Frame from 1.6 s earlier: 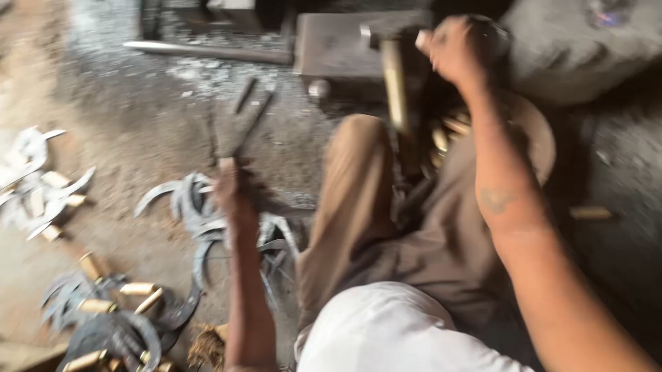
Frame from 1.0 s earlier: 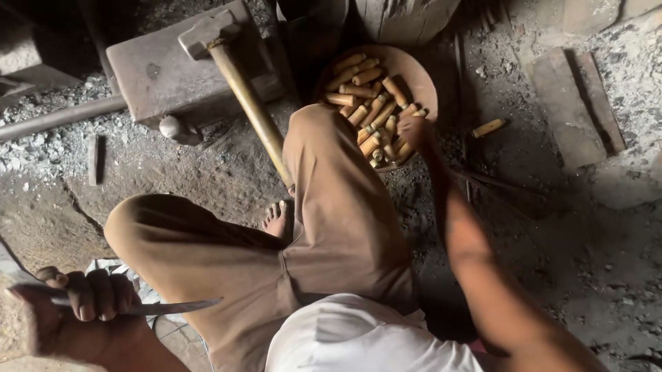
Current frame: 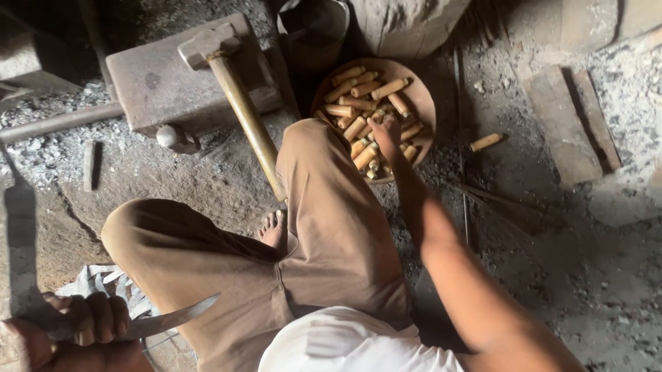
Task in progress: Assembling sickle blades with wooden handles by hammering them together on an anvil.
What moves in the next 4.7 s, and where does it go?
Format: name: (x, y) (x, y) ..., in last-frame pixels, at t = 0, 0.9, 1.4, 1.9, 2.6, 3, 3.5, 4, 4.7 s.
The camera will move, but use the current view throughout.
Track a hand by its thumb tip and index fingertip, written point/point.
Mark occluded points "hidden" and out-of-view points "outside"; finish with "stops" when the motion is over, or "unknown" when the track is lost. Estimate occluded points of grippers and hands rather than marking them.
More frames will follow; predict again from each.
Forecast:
curved steel sickle blade: (27, 295) (192, 306) (206, 334) (198, 349) (236, 317) (186, 299) (140, 223) hidden hidden
wooden sickle handle: (381, 119) (409, 70) (403, 58) (390, 65) (262, 172) (167, 231) (155, 175) (166, 131) (179, 152)
wooden-handled hammer: (236, 98) (236, 98) (236, 98) (236, 98) (236, 98) (236, 98) (236, 98) (306, 99) (200, 141)
left hand: (10, 330)/(68, 316) (198, 288)/(229, 277) (224, 294)/(248, 292) (226, 299)/(245, 303) (253, 291)/(272, 295) (221, 269)/(235, 270) (165, 159)/(124, 134) (215, 103)/(212, 124) (214, 122)/(214, 139)
right hand: (370, 122)/(380, 128) (419, 30)/(414, 17) outside outside (298, 42)/(303, 92) (189, 71)/(221, 113) (180, 140)/(192, 138) (287, 107)/(305, 81) (144, 173)/(175, 161)

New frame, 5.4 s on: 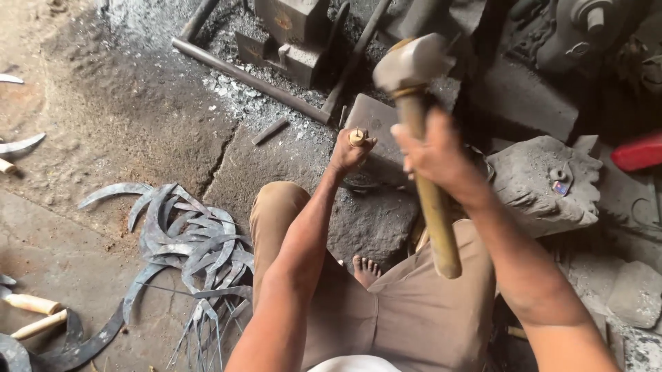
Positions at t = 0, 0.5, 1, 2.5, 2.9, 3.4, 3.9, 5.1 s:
curved steel sickle blade: hidden (341, 196) (391, 215) (421, 186) (421, 186) (421, 186) (421, 186) hidden
wooden sickle handle: (357, 138) (364, 132) (399, 143) (415, 162) (415, 162) (415, 162) (415, 162) (401, 158)
wooden-handled hammer: (422, 139) (476, 245) (528, 352) (523, 345) (539, 331) (557, 327) (455, 166) (424, 166)
short metal chisel: (270, 131) (270, 131) (270, 131) (326, 71) (424, 124) (421, 125) (409, 123) (274, 114)
left hand: (374, 140)/(361, 147) (385, 130)/(373, 142) (390, 141)/(390, 136) (328, 89)/(326, 83) (414, 132)/(414, 124) (415, 138)/(415, 131) (409, 136)/(403, 131) (396, 165)/(384, 168)
right hand: (393, 132)/(407, 137) (455, 239)/(458, 232) (505, 344)/(525, 338) (521, 351)/(519, 355) (493, 316)/(510, 309) (530, 330)/(541, 307) (441, 178)/(450, 182) (423, 149)/(419, 167)

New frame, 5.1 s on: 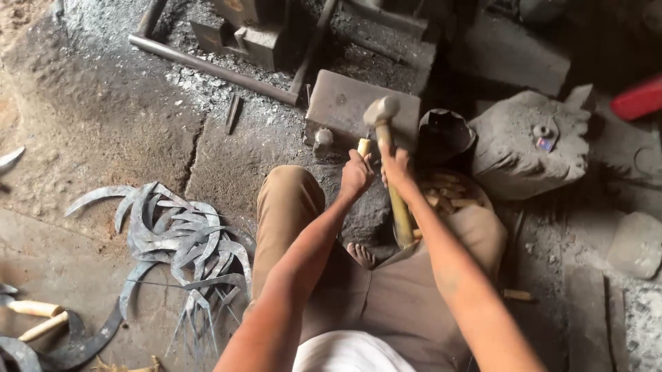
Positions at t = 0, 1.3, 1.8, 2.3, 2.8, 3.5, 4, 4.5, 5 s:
curved steel sickle blade: hidden hidden hidden hidden hidden (334, 229) (336, 236) (331, 223) (327, 189)
wooden sickle handle: (363, 149) (362, 140) (348, 135) (347, 134) (351, 123) (348, 130) (346, 129) (347, 124) (343, 92)
wooden-handled hammer: (389, 155) (385, 156) (429, 141) (404, 177) (433, 174) (392, 136) (379, 146) (379, 146) (408, 146)
left hand: (368, 154)/(358, 158) (364, 146)/(353, 153) (371, 132)/(361, 145) (365, 135)/(363, 137) (365, 133)/(353, 134) (355, 134)/(355, 155) (352, 129)/(354, 149) (352, 128)/(354, 151) (349, 110)/(335, 111)
right hand: (387, 136)/(387, 156) (381, 144)/(384, 159) (432, 131)/(421, 149) (395, 156)/(397, 173) (433, 136)/(423, 155) (386, 101)/(382, 127) (366, 119)/(372, 139) (369, 119)/(371, 140) (403, 121)/(393, 132)

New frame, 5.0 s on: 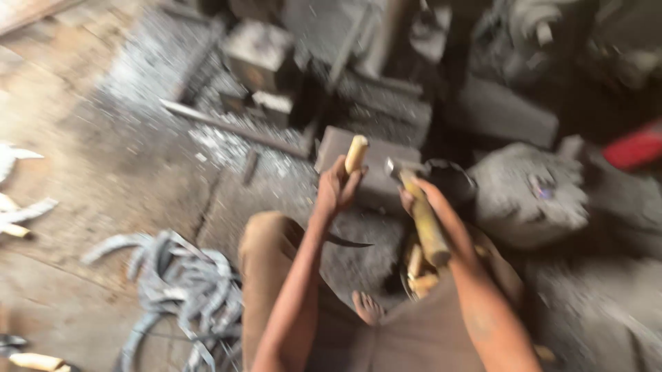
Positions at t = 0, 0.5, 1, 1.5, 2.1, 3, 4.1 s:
curved steel sickle blade: (336, 239) (385, 172) (392, 190) (395, 189) (380, 164) (398, 187) (390, 179)
wooden sickle handle: (355, 155) (379, 240) (374, 261) (376, 264) (375, 249) (383, 268) (379, 264)
wooden-handled hammer: (419, 205) (417, 216) (435, 208) (425, 211) (425, 218) (415, 190) (410, 194)
left hand: (362, 170)/(350, 169) (372, 231)/(370, 208) (375, 223)/(377, 241) (384, 227)/(383, 248) (376, 213)/(379, 230) (384, 227)/(387, 246) (381, 222)/(384, 242)
right hand: (414, 181)/(404, 191) (414, 198)/(405, 205) (421, 211)/(425, 218) (412, 225)/(423, 224) (413, 230)/(420, 228) (403, 208)/(415, 208) (403, 211)/(410, 210)

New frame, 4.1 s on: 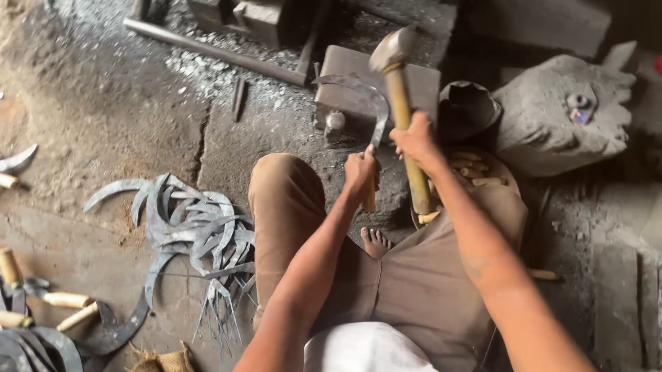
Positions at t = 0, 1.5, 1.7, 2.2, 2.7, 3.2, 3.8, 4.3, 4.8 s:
curved steel sickle blade: (372, 93) (170, 140) hidden hidden hidden outside stops
wooden sickle handle: (368, 191) (215, 204) hidden hidden hidden (14, 214) stops
wooden-handled hammer: (401, 109) (417, 108) (426, 102) (440, 124) (434, 108) (403, 119) (437, 117) (411, 120) (405, 112)
curved steel sickle blade: hidden hidden hidden (250, 222) (235, 239) (111, 115) (367, 98) (370, 98) (372, 94)
left hand: (371, 144)/(376, 166) (205, 203)/(196, 205) (71, 190)/(71, 189) (248, 245)/(248, 236) (219, 248)/(210, 247) (129, 191)/(162, 184) (380, 133)/(386, 153) (381, 139)/(388, 159) (388, 145)/(391, 164)
right hand: (393, 130)/(401, 127) (401, 117)/(416, 123) (411, 117)/(424, 118) (421, 97)/(426, 100) (418, 103)/(435, 90) (393, 119)/(406, 119) (422, 128)/(431, 132) (404, 136)/(415, 134) (400, 132)/(410, 125)

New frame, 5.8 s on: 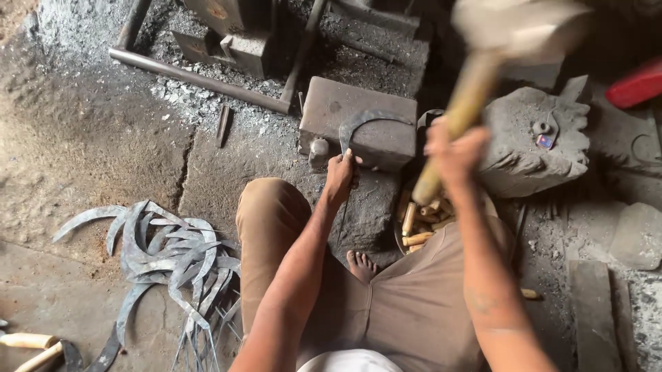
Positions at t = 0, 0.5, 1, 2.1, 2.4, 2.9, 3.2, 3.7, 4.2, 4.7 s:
wooden-handled hammer: (474, 88) (430, 99) (419, 110) (435, 121) (395, 118) (384, 130) (401, 146) (401, 146) (375, 145) (376, 131)
curved steel sickle blade: (358, 119) (356, 114) (351, 113) (346, 118) (345, 120) (341, 115) (336, 102) (322, 123) (302, 139) (306, 140)
left hand: (348, 149)/(357, 162) (346, 146)/(351, 160) (343, 147)/(350, 160) (357, 152)/(355, 162) (356, 154)/(363, 170) (356, 151)/(362, 168) (349, 143)/(357, 158) (318, 132)/(303, 104) (303, 144)/(307, 149) (311, 148)/(313, 156)
right hand: (429, 129)/(432, 135) (402, 133)/(409, 139) (398, 136)/(409, 139) (404, 145)/(416, 144) (381, 153)/(386, 152) (365, 155)/(373, 153) (381, 144)/(398, 138) (365, 155)/(369, 162) (369, 150)/(382, 150) (362, 149)/(369, 147)

